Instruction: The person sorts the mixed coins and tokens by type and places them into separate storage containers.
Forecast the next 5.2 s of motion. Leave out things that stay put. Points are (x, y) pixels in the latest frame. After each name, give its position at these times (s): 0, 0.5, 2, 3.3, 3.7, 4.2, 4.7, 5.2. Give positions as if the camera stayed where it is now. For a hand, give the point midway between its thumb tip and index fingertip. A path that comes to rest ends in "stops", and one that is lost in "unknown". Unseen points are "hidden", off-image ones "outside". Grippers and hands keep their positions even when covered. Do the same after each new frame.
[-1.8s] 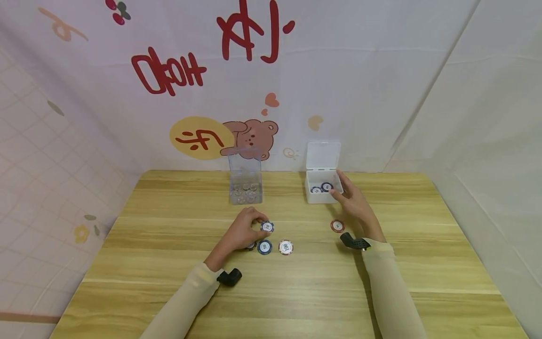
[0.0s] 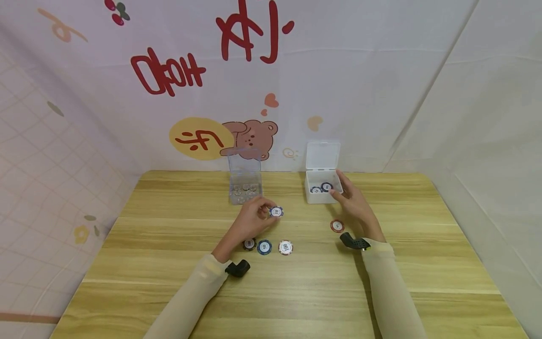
purple poker chip: (277, 212) (281, 206) (301, 188) (314, 179) (316, 189) stops
left hand: (277, 215) (282, 210) (303, 190) (316, 180) (316, 176) (311, 175) (304, 180) (295, 183)

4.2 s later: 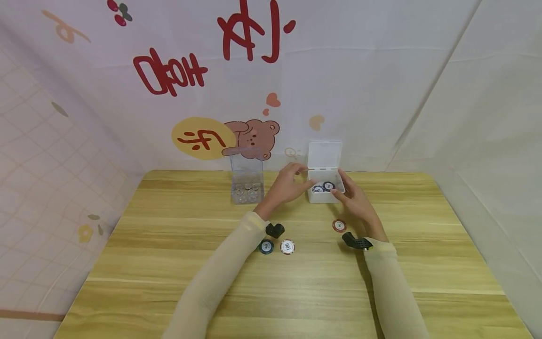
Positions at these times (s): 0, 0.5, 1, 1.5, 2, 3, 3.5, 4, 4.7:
black poker chip: (251, 243) (251, 243) (251, 243) (251, 243) (251, 243) (251, 242) (251, 243) (251, 241) (255, 229)
left hand: (313, 174) (306, 180) (297, 183) (283, 194) (271, 209) (255, 242) (255, 245) (254, 244) (258, 232)

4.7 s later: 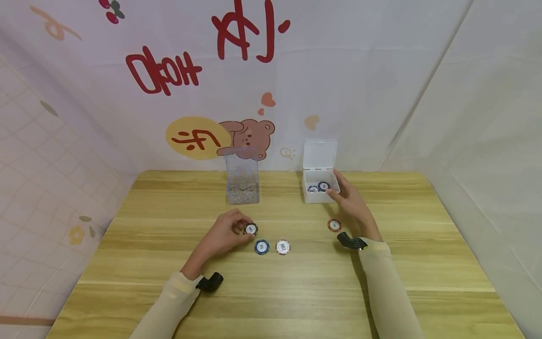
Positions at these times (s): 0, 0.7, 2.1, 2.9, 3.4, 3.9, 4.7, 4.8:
black poker chip: (251, 229) (262, 219) (289, 195) (301, 184) (308, 180) (314, 179) (311, 186) (311, 186)
left hand: (254, 232) (264, 222) (293, 198) (305, 186) (312, 181) (318, 180) (311, 175) (309, 176)

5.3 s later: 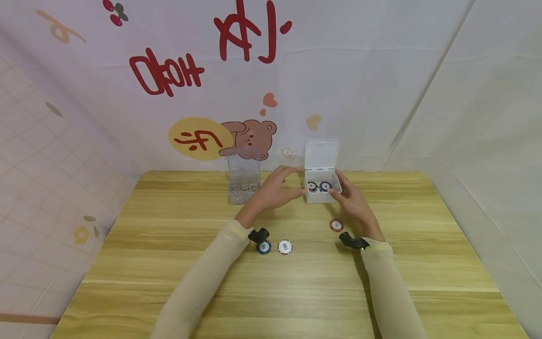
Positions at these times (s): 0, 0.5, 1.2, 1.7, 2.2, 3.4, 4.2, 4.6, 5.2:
teal blue poker chip: (263, 247) (263, 247) (263, 247) (263, 247) (263, 247) (264, 248) (267, 237) (271, 228) (279, 217)
left hand: (304, 180) (293, 191) (281, 213) (271, 225) (267, 241) (266, 250) (269, 240) (273, 233) (280, 220)

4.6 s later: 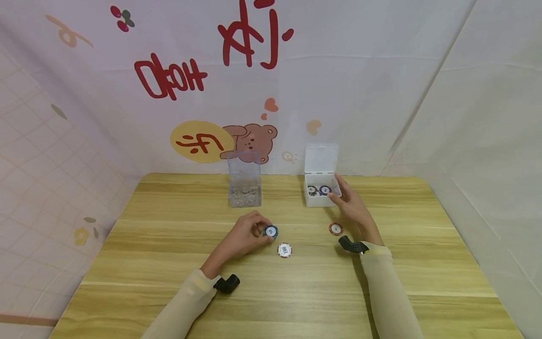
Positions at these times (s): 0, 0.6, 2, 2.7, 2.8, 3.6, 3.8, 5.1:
teal blue poker chip: (271, 231) (279, 220) (299, 195) (312, 185) (313, 184) (317, 190) stops
left hand: (273, 235) (280, 223) (302, 197) (314, 187) (315, 186) (321, 181) (320, 178) (305, 189)

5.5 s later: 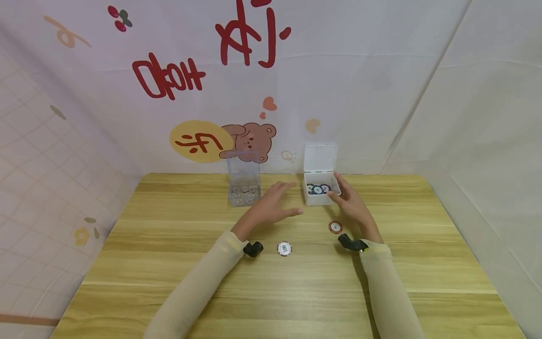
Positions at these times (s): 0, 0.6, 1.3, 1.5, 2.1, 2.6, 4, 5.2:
white poker chip: (284, 249) (284, 249) (284, 249) (284, 249) (284, 249) (284, 249) (290, 227) (302, 202)
left hand: (300, 198) (290, 218) (285, 247) (285, 249) (286, 252) (286, 252) (291, 231) (304, 205)

